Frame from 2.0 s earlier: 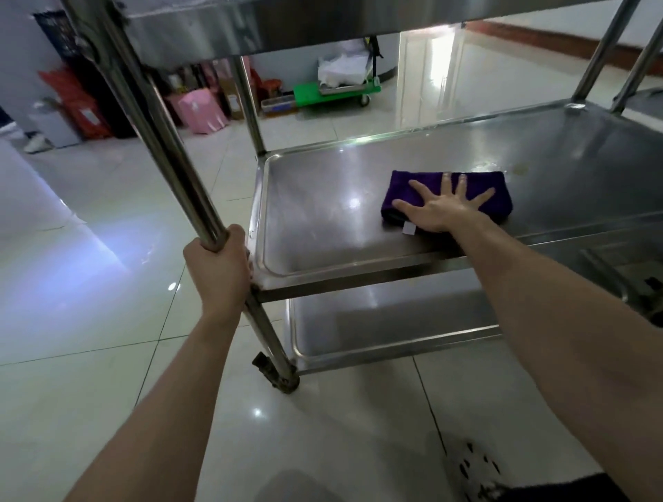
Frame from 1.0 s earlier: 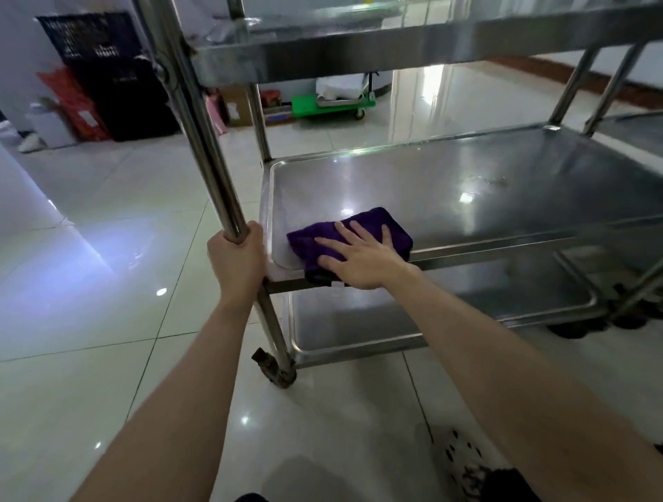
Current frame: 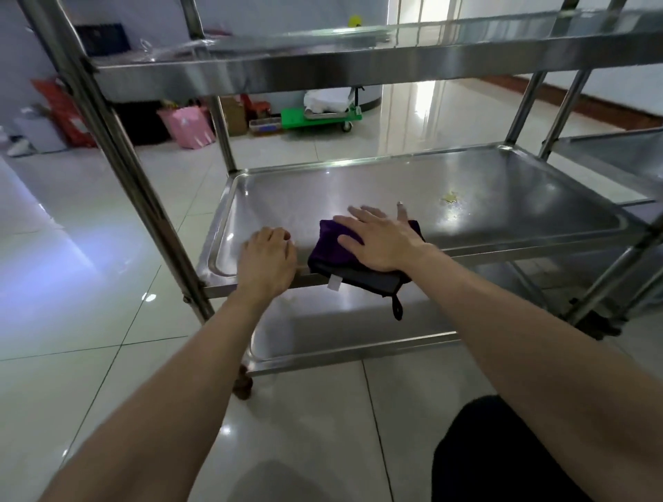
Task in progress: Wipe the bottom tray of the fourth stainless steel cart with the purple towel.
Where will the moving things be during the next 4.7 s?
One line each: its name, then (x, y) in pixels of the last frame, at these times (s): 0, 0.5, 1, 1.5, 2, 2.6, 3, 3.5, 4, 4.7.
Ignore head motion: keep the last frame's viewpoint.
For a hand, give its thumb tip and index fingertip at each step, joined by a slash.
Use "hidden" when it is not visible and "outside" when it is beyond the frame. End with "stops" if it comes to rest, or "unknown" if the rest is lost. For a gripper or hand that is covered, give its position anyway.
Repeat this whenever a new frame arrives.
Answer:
purple towel: (365, 254) (378, 221) (350, 202) (406, 235) (430, 230) (449, 199) (454, 200) (437, 208) (463, 214) (427, 235)
left hand: (287, 241)/(284, 245) (300, 245)/(289, 234) (303, 245)/(293, 232) (308, 245)/(293, 243) (369, 227)/(362, 228) (371, 231)/(361, 226) (368, 233)/(357, 227) (369, 234)/(357, 227) (371, 236)/(358, 226) (372, 235)/(358, 233)
right hand: (338, 234)/(336, 214) (341, 226)/(341, 204) (311, 209)/(316, 191) (373, 238)/(372, 215) (402, 239)/(395, 217) (416, 201)/(420, 186) (429, 200)/(426, 185) (409, 210)/(406, 194) (436, 216)/(429, 199) (403, 239)/(396, 218)

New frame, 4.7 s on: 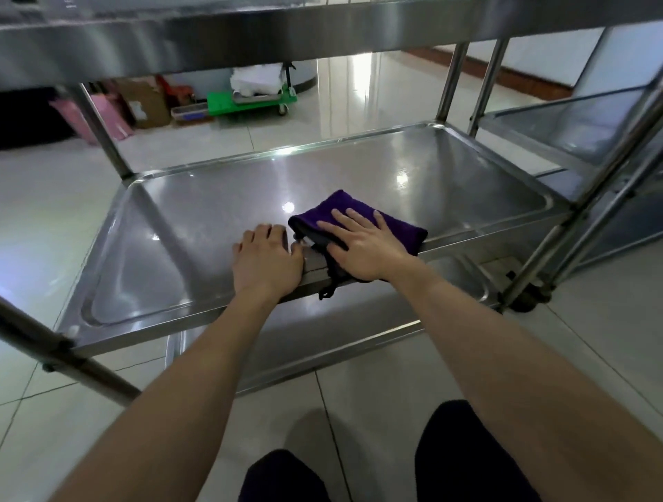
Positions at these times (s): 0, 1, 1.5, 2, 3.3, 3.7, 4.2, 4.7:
purple towel: (356, 234) (423, 218) (478, 169) (397, 190) (434, 224) (438, 245) (387, 344) (334, 376)
left hand: (295, 241)/(281, 238) (343, 224)/(337, 221) (339, 222)/(332, 219) (344, 218)/(340, 212) (344, 213)/(341, 210) (345, 201)/(339, 203) (328, 317)/(330, 309) (319, 373)/(311, 360)
right hand: (330, 241)/(322, 218) (396, 225)/(389, 202) (451, 175)/(444, 159) (375, 200)/(363, 181) (405, 248)/(395, 218) (423, 275)/(410, 243) (376, 334)/(371, 321) (352, 344)/(340, 339)

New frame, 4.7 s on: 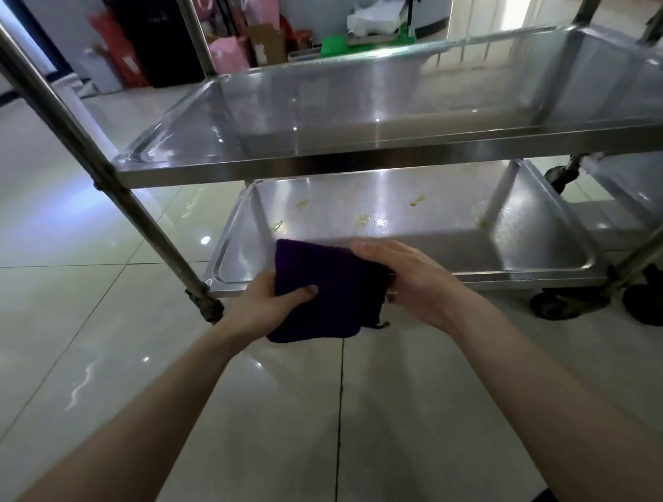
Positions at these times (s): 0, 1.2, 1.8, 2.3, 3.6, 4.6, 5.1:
purple towel: (329, 291) (353, 311) (343, 262) (350, 265) (252, 267) (307, 237) (276, 269)
left hand: (316, 284)/(315, 271) (309, 289)/(325, 286) (285, 278)/(281, 272) (194, 252)/(169, 248) (189, 253)/(181, 254) stops
right hand: (349, 252)/(350, 255) (395, 294)/(394, 297) (352, 273)/(360, 259) (319, 267)/(340, 244) (223, 276)/(234, 254) (279, 243)/(295, 222) (251, 279)/(257, 258)

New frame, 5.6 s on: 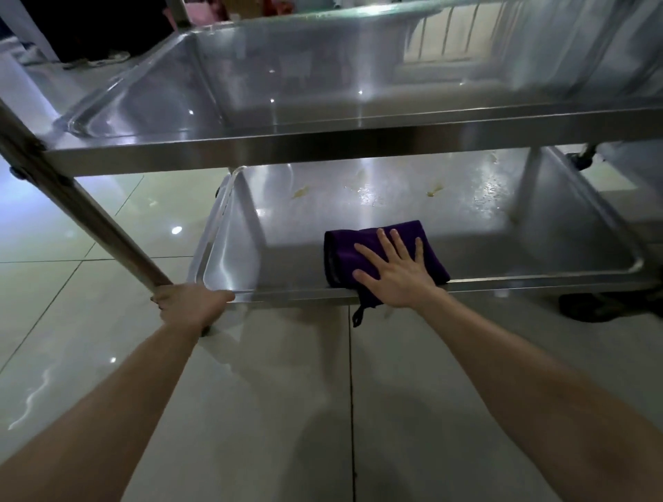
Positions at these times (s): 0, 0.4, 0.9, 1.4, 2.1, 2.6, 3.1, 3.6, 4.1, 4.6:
purple towel: (384, 259) (380, 260) (371, 222) (379, 261) (557, 245) (398, 228) (564, 232) (459, 254) (566, 232) (460, 256)
left hand: (235, 299)/(189, 298) (326, 289)/(304, 259) (317, 284)/(301, 268) (320, 288)/(308, 268) (385, 292)/(332, 283) (377, 292)/(317, 273) (382, 289)/(332, 270) (432, 289)/(392, 240) (428, 289)/(383, 251) (418, 287)/(382, 250)
right hand: (355, 270)/(360, 241) (352, 271)/(356, 242) (342, 227)/(353, 205) (353, 272)/(356, 244) (529, 249)/(533, 225) (367, 242)/(374, 216) (532, 229)/(537, 208) (429, 264)/(430, 235) (537, 229)/(540, 208) (445, 272)/(432, 248)

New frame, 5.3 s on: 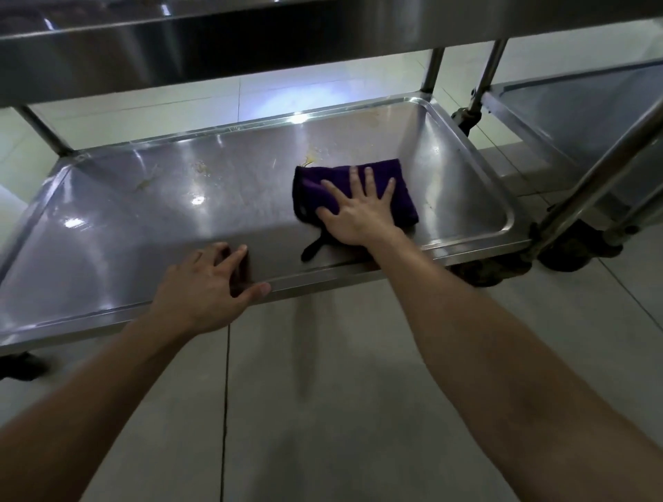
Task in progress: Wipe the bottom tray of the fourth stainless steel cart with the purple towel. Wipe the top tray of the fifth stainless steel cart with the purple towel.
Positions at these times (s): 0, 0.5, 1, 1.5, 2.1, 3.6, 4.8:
purple towel: (354, 197) (281, 263) (82, 294) outside hidden hidden outside
left hand: (270, 280)/(244, 240) (224, 302)/(210, 259) outside outside unknown
right hand: (320, 208)/(328, 179) (283, 257)/(272, 251) (41, 274)/(37, 270) outside unknown

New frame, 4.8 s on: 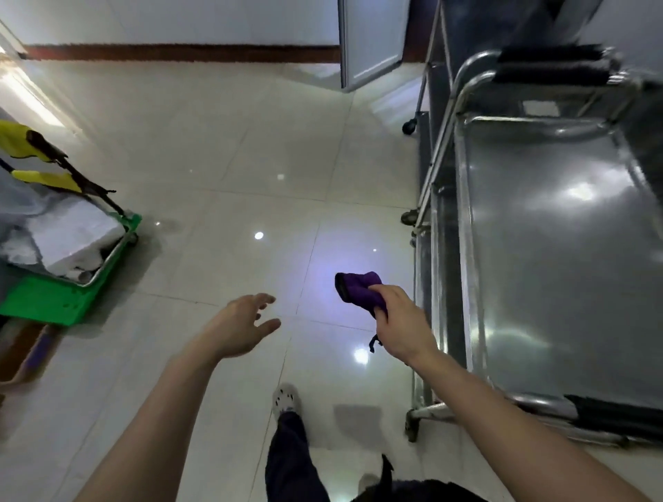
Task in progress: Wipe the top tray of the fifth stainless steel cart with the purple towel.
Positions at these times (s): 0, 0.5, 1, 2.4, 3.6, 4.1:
purple towel: (363, 293) (377, 213) (388, 178) (414, 254) (465, 263) (442, 248)
left hand: (278, 321)/(272, 299) (366, 184)/(357, 201) (396, 164)/(395, 164) (417, 242)/(420, 241) (435, 216)/(431, 215) (435, 215)/(434, 215)
right hand: (379, 307)/(372, 289) (380, 232)/(387, 216) (375, 181)/(398, 182) (414, 269)/(429, 271) (459, 250)/(477, 260) (432, 241)/(447, 243)

